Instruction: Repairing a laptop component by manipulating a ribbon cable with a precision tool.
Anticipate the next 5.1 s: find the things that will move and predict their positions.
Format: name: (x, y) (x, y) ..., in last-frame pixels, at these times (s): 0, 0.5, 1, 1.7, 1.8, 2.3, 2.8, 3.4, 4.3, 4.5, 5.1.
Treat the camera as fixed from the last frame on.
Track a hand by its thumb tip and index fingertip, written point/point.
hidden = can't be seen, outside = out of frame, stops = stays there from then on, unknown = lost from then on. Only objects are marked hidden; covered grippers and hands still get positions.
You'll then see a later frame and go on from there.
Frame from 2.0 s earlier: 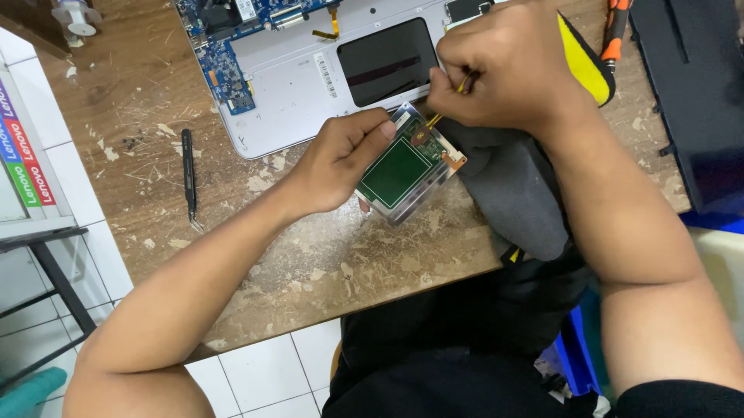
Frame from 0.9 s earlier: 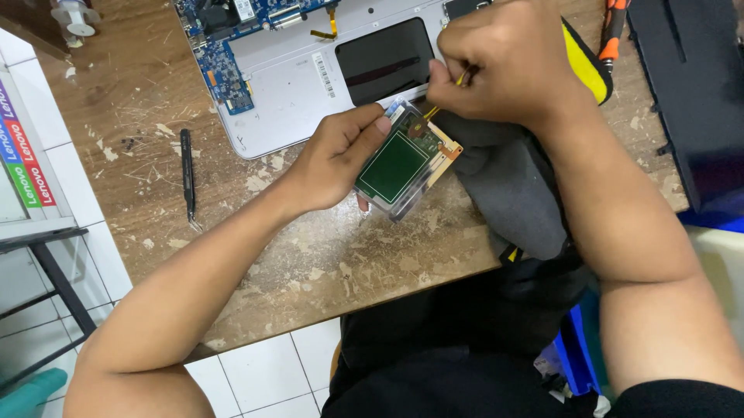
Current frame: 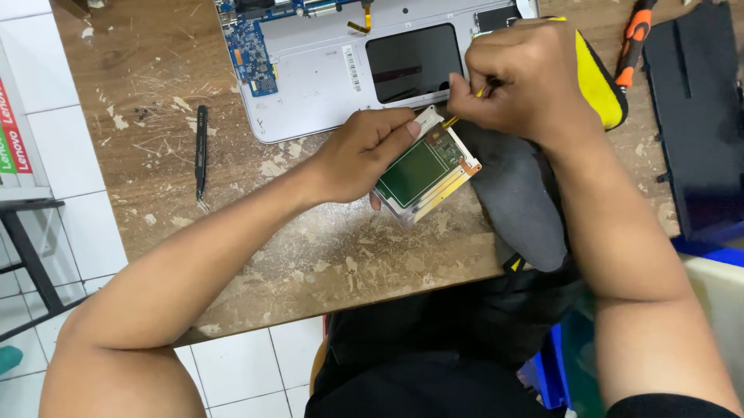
green touchpad circuit board in metal frame: (425, 166) (426, 167) (427, 170) (431, 127) (421, 114) (420, 114) (414, 131) (419, 125) stops
small yellow-handled brush: (467, 107) (469, 105) (470, 111) (467, 67) (468, 65) (472, 82) (452, 76) (447, 76) (452, 78) (449, 83) (448, 75)
left hand: (419, 129)/(403, 161) (420, 129)/(409, 161) (419, 134)/(403, 163) (401, 104)/(414, 117) (401, 111)/(413, 82) (400, 108)/(415, 88) (404, 117)/(421, 89) (405, 108)/(415, 112) (405, 112)/(422, 94) (407, 112)/(418, 110) (408, 116)/(409, 117)
right hand: (459, 75)/(495, 94) (461, 68)/(493, 93) (450, 81)/(489, 100) (452, 35)/(496, 64) (454, 40)/(487, 62) (447, 71)/(493, 66) (447, 75)/(455, 72) (445, 74)/(438, 75) (447, 75)/(452, 78) (443, 81)/(451, 85) (433, 77)/(461, 78)

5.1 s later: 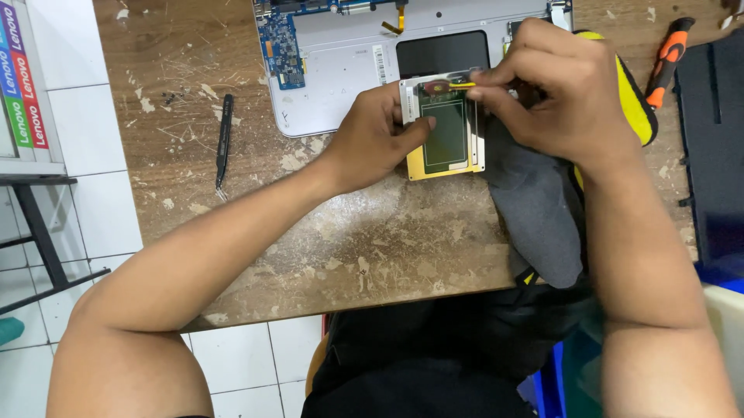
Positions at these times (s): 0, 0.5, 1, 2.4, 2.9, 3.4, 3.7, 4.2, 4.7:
green touchpad circuit board in metal frame: (443, 125) (442, 127) (442, 126) (440, 125) (441, 134) (430, 141) (424, 146) (423, 156) (422, 162)
small yellow-handled brush: (479, 84) (481, 77) (488, 81) (483, 85) (486, 82) (480, 88) (480, 91) (489, 95) (498, 112)
left hand: (433, 121)/(434, 122) (434, 120)/(438, 116) (432, 118)/(440, 104) (432, 116)/(442, 99) (431, 123)/(440, 107) (437, 116)/(417, 128) (439, 113)/(433, 122) (437, 124)/(418, 137) (435, 133)/(435, 139)
right hand: (464, 84)/(492, 87) (467, 73)/(491, 78) (480, 79)/(487, 77) (471, 90)/(496, 90) (469, 80)/(489, 77) (465, 90)/(484, 86) (466, 95)/(483, 91) (469, 95)/(490, 98) (476, 86)/(520, 109)

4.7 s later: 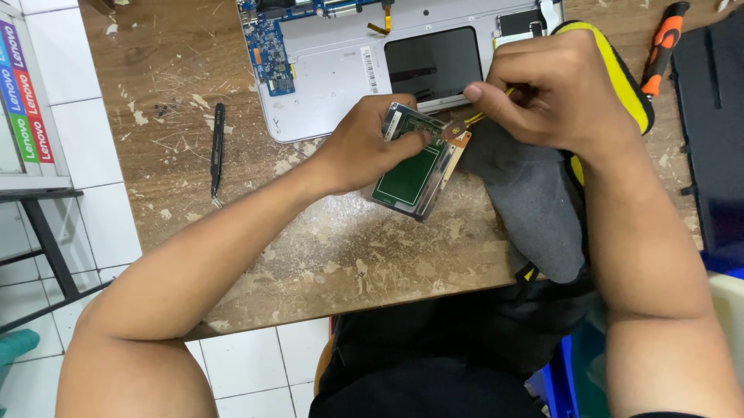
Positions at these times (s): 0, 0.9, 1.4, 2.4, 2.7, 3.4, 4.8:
green touchpad circuit board in metal frame: (415, 161) (419, 170) (419, 171) (422, 168) (422, 169) (424, 162) (433, 147)
small yellow-handled brush: (489, 108) (478, 123) (475, 123) (475, 121) (475, 118) (477, 112) (479, 100)
left hand: (427, 132)/(428, 138) (414, 150)/(414, 158) (416, 151)/(404, 161) (417, 152)/(411, 162) (415, 151)/(408, 159) (420, 149)/(426, 154) (425, 143)/(434, 128)
right hand: (465, 83)/(512, 105) (461, 93)/(506, 112) (457, 96)/(496, 114) (458, 95)/(496, 107) (457, 91)/(494, 105) (456, 85)/(499, 101) (472, 66)/(511, 91)

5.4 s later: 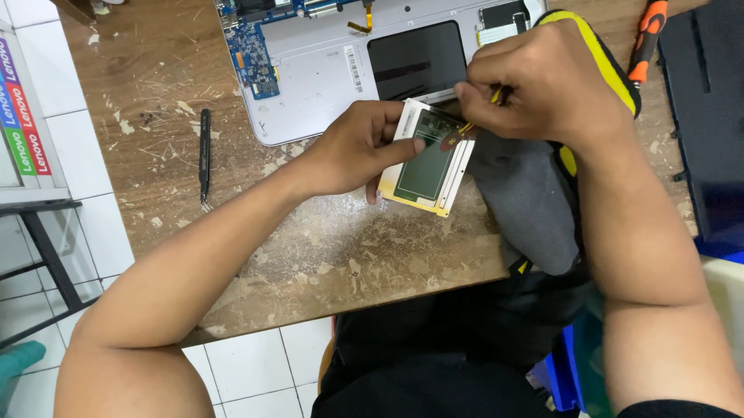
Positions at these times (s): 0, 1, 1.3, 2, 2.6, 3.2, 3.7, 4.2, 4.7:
green touchpad circuit board in metal frame: (429, 158) (415, 178) (415, 180) (413, 172) (415, 182) (416, 182) (417, 179) (416, 181) (418, 175)
small yellow-handled brush: (481, 115) (470, 134) (472, 134) (465, 125) (469, 120) (470, 135) (466, 127) (469, 145) (472, 138)
left hand: (424, 146)/(424, 149) (424, 154)/(417, 177) (423, 154)/(408, 174) (416, 142)/(408, 162) (423, 155)/(394, 175) (426, 156)/(385, 172) (423, 148)/(398, 174) (423, 151)/(386, 171) (421, 143)/(436, 162)
right hand: (465, 83)/(507, 97) (447, 114)/(487, 118) (448, 112)/(490, 118) (440, 96)/(484, 112) (444, 88)/(491, 109) (456, 117)/(498, 121) (443, 101)/(489, 112) (455, 133)/(496, 125) (466, 119)/(504, 118)

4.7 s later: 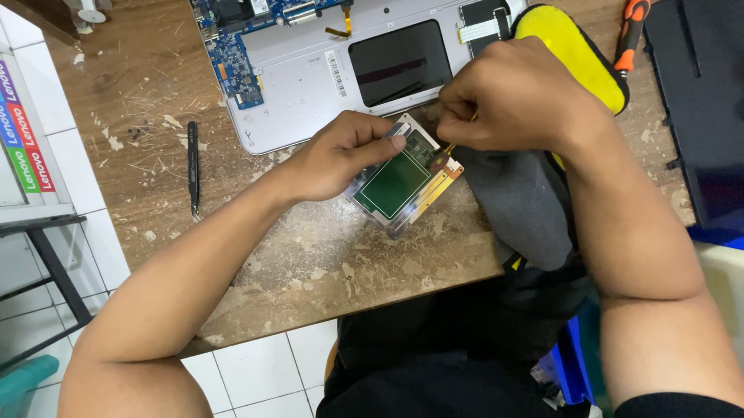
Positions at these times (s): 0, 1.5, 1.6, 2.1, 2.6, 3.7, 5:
green touchpad circuit board in metal frame: (405, 175) (402, 174) (402, 174) (400, 182) (399, 178) (402, 194) (415, 130)
small yellow-handled brush: (459, 135) (448, 119) (451, 123) (450, 127) (438, 120) (442, 136) (453, 82)
left hand: (405, 143)/(422, 161) (402, 142)/(412, 168) (403, 142)/(389, 170) (399, 136)/(362, 162) (397, 129)/(389, 166) (406, 148)/(373, 177) (388, 115)/(406, 110)
right hand: (452, 116)/(490, 113) (422, 90)/(468, 104) (428, 93)/(471, 107) (425, 104)/(469, 114) (410, 89)/(455, 105) (423, 114)/(472, 117) (429, 71)/(457, 64)

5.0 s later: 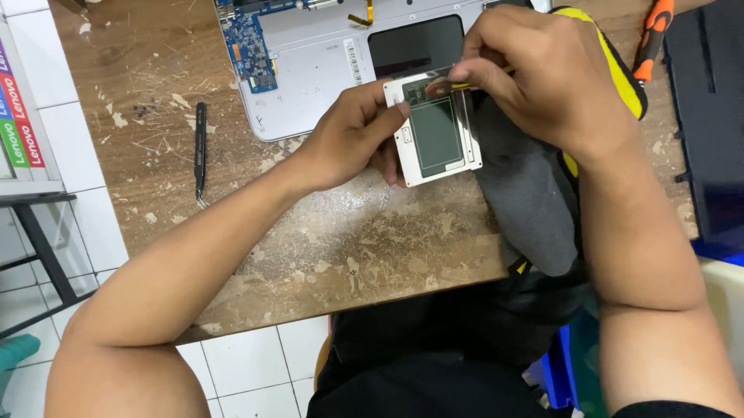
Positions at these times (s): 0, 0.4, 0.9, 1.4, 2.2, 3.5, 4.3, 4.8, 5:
green touchpad circuit board in metal frame: (432, 127) (432, 135) (432, 141) (429, 143) (429, 139) (417, 120) stops
small yellow-handled brush: (474, 80) (466, 90) (470, 105) (461, 101) (455, 94) (457, 67) (450, 75) stops
left hand: (407, 110)/(424, 105) (409, 123)/(422, 122) (409, 122)/(415, 135) (407, 123)/(419, 128) (406, 131)/(414, 125) (391, 98)/(411, 87) (401, 111)/(412, 89) (404, 102)/(421, 92) (408, 102)/(420, 93)
right hand: (451, 67)/(480, 62) (445, 83)/(471, 73) (439, 120)/(462, 96) (438, 109)/(450, 95) (429, 100)/(449, 92) (450, 67)/(444, 56) (450, 76)/(436, 65) (440, 73)/(458, 81) (447, 74)/(447, 78)

